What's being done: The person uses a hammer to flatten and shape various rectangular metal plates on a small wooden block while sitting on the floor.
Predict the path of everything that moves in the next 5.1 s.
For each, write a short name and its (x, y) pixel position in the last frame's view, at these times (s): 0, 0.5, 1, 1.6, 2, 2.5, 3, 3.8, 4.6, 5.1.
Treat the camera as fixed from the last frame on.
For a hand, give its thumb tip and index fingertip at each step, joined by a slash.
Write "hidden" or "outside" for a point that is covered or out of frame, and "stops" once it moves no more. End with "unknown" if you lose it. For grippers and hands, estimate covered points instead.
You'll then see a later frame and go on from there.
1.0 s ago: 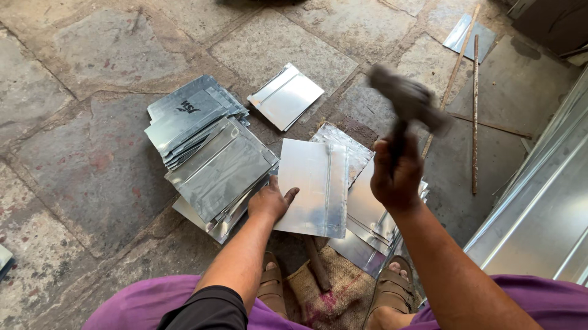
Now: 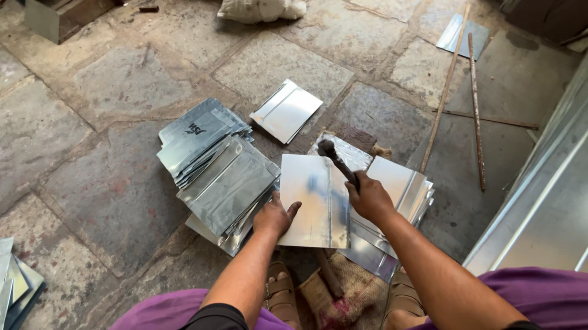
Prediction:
ball-peen hammer: (343, 168) (374, 185) (415, 178) (409, 177) (395, 173) (398, 152) (519, 174) (353, 200) (366, 158) (352, 174)
rectangular metal plate with a seam: (314, 201) (314, 198) (339, 133) (318, 171) (321, 171) (316, 174) (310, 166) (310, 165) (317, 171) (318, 175)
left hand: (300, 206)/(275, 196) (295, 196)/(289, 198) (304, 150)/(306, 148) (296, 180)/(283, 174) (314, 189)/(301, 199) (304, 176)/(277, 181) (300, 173)/(272, 179) (302, 171)/(278, 180) (305, 176)/(277, 178) (305, 178)/(277, 179)
right hand: (349, 189)/(355, 186) (363, 181)/(363, 193) (408, 172)/(406, 182) (400, 174)/(400, 183) (385, 172)/(386, 182) (387, 162)/(390, 171) (445, 174)/(446, 167) (359, 206)/(363, 205) (368, 175)/(370, 173) (358, 190)/(361, 188)

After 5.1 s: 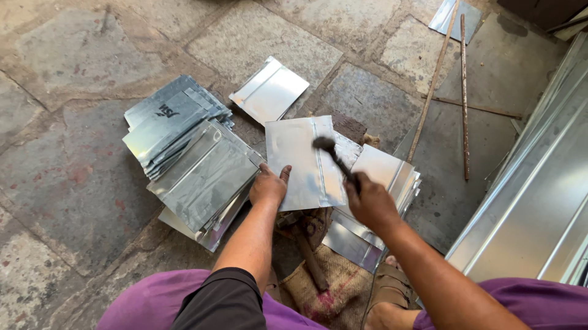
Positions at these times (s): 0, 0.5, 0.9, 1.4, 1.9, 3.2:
ball-peen hammer: (342, 165) (338, 177) (394, 142) (375, 124) (353, 125) (316, 163)
rectangular metal plate with a seam: (304, 163) (304, 167) (305, 171) (306, 176) (304, 180) (218, 182)
left hand: (290, 167)/(260, 167) (290, 171)/(261, 169) (290, 174)/(260, 170) (290, 178)/(260, 173) (288, 181)/(259, 176) (177, 169)/(178, 176)
right hand: (348, 183)/(351, 181) (346, 185)/(352, 183) (370, 156)/(373, 153) (363, 152)/(369, 146) (352, 150)/(356, 140) (316, 175)/(319, 171)

